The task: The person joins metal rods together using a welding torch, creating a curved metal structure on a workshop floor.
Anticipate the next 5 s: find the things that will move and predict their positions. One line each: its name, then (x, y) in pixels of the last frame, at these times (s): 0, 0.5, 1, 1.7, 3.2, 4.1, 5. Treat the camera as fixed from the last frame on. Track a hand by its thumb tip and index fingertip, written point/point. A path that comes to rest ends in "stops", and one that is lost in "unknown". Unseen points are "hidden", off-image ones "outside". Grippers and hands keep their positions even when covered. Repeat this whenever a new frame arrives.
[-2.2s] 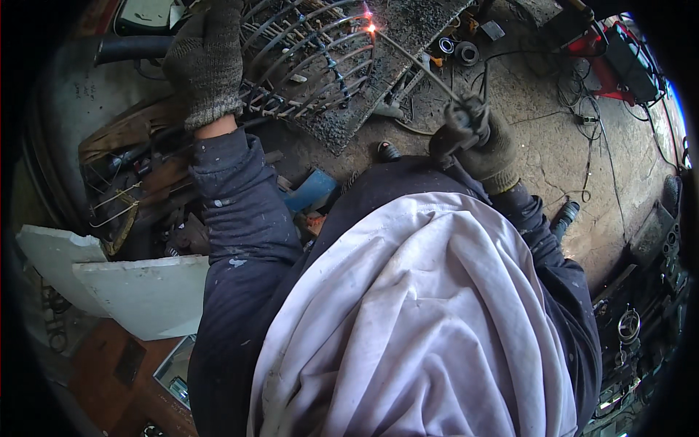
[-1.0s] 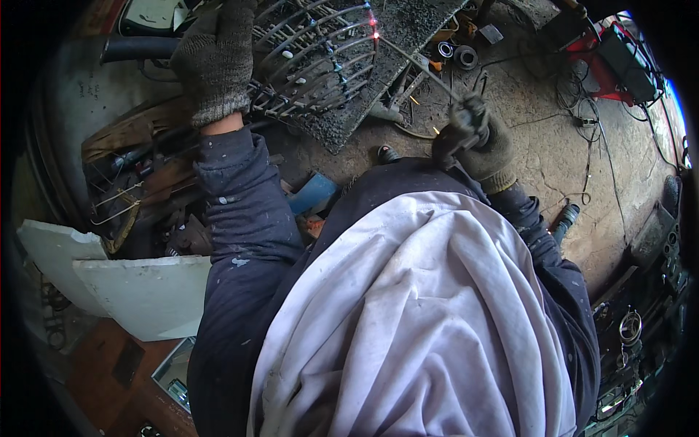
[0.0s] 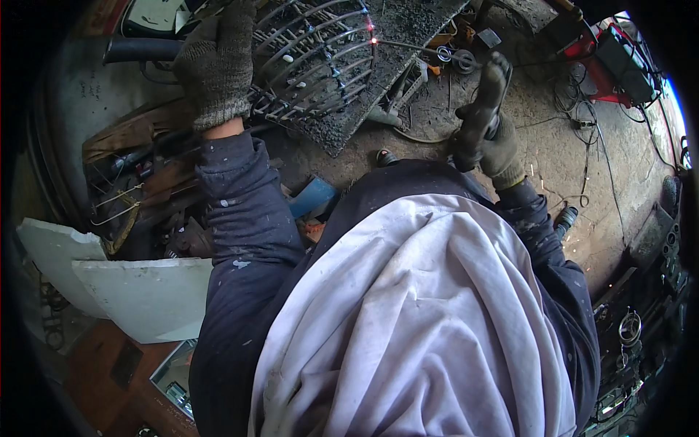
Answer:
welding electrode holder with rod: (484, 106) (467, 139) (466, 134) (459, 125) (464, 118) stops
left hand: (249, 7)/(242, 14) (230, 28)/(237, 7) (244, 13)/(234, 20) (245, 9)/(239, 15) (231, 15)/(224, 25) (233, 26)/(219, 9) (232, 19)/(224, 25)

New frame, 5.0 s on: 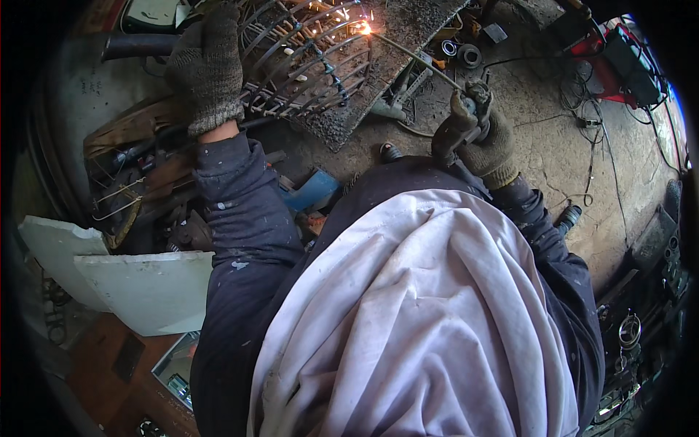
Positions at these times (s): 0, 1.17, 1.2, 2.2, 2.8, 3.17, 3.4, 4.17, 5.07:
welding electrode holder with rod: (464, 115) (486, 98) (488, 97) (492, 97) (519, 104) (490, 112) (481, 108) (473, 106) (481, 103)
left hand: (230, 14)/(222, 19) (243, 2)/(236, 12) (244, 3)/(236, 13) (240, 6)/(233, 14) outside/(243, 11) (235, 7)/(226, 17) (238, 4)/(231, 15) (238, 23)/(215, 32) (240, 12)/(227, 26)
right hand: (451, 136)/(460, 108) (462, 127)/(465, 108) (463, 126)/(464, 107) (464, 121)/(466, 105) (485, 116)/(489, 98) (469, 132)/(474, 109) (460, 131)/(464, 104) (460, 134)/(461, 108) (460, 126)/(461, 103)

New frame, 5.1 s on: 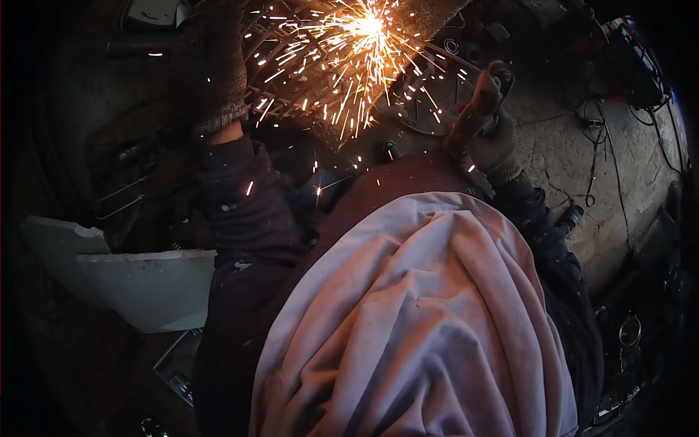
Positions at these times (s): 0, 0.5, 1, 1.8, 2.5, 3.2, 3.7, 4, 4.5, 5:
welding electrode holder with rod: (482, 104) (476, 104) (485, 96) (472, 113) (492, 100) (479, 121) (527, 111) (518, 117) (482, 112) (478, 112)
left hand: (238, 15)/(225, 29) (238, 10)/(223, 22) (238, 9)/(230, 19) (239, 8)/(233, 16) (241, 9)/(235, 20) (232, 10)/(226, 27) (220, 27)/(216, 30) (229, 27)/(221, 30) stops
right hand: (460, 128)/(461, 104) (454, 130)/(458, 105) (455, 128)/(455, 106) (463, 129)/(466, 108) (476, 119)/(475, 105) (480, 122)/(485, 107) (502, 125)/(507, 107) (488, 133)/(494, 111) (466, 135)/(468, 109) (460, 134)/(465, 107)

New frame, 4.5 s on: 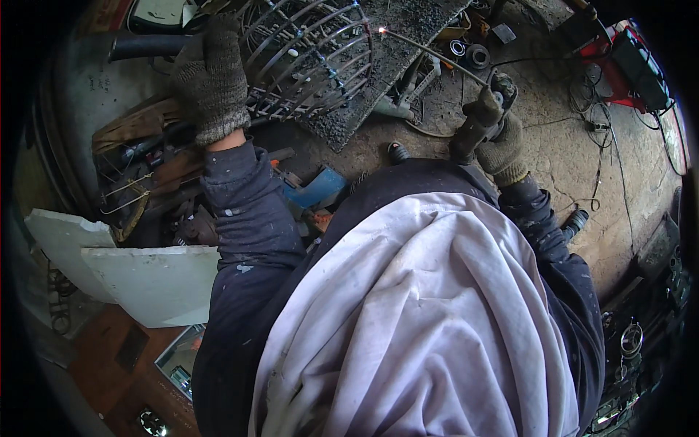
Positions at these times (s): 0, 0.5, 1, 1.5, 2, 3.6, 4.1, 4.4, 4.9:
welding electrode holder with rod: (484, 113) (479, 113) (474, 110) (477, 108) (481, 106) (484, 94) (472, 91) (475, 90) (478, 89)
left hand: (228, 24)/(224, 29) (229, 25)/(224, 26) (226, 29)/(220, 29) (225, 34)/(213, 28) (229, 24)/(219, 26) (238, 22)/(216, 22) (218, 19)/(213, 26) (220, 35)/(212, 25) (229, 17)/(217, 17)
right hand: (467, 136)/(470, 109) (462, 134)/(467, 108) (460, 136)/(466, 109) (465, 131)/(470, 111) (462, 131)/(465, 103) (466, 122)/(469, 91) (457, 124)/(459, 95) (458, 118)/(460, 89) (465, 120)/(460, 91)

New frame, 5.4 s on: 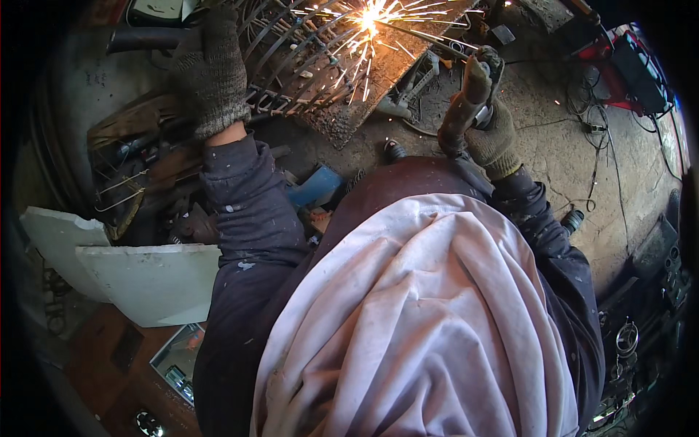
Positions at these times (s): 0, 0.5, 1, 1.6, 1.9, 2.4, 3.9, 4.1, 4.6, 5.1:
welding electrode holder with rod: (472, 94) (486, 97) (478, 96) (474, 95) (489, 95) (471, 95) (468, 92) (461, 90) (480, 93) (464, 92)
left hand: (232, 12)/(221, 20) (231, 30)/(217, 30) (237, 13)/(227, 15) (239, 14)/(227, 21) (231, 17)/(224, 20) (231, 14)/(223, 18) (228, 15)/(220, 20) (224, 16)/(219, 21) (221, 31)/(213, 24) (227, 19)/(217, 20)

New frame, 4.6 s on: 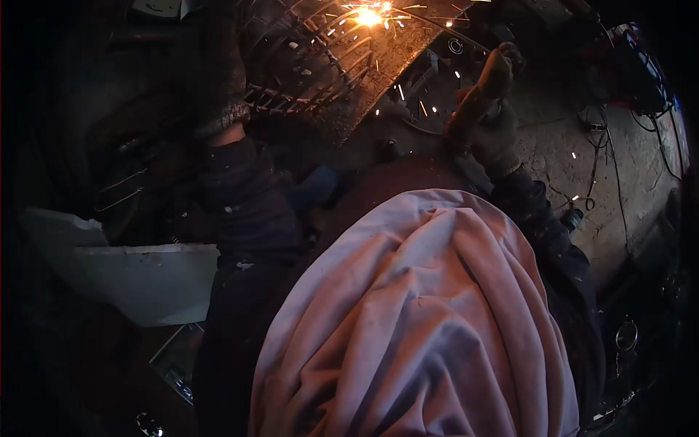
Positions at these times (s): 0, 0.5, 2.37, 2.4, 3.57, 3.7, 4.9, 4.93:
welding electrode holder with rod: (486, 92) (470, 91) (471, 95) (470, 96) (481, 96) (473, 97) stops
left hand: (224, 28)/(215, 20) (231, 15)/(220, 16) (228, 11)/(228, 18) (231, 16)/(225, 17) (246, 16)/(231, 24) (249, 17)/(228, 21) (240, 23)/(229, 10) (240, 23)/(230, 8)
right hand: (456, 114)/(462, 93) (456, 124)/(455, 95) (452, 127)/(454, 97) (452, 128)/(453, 97) (451, 119)/(459, 96) (453, 124)/(456, 98) stops

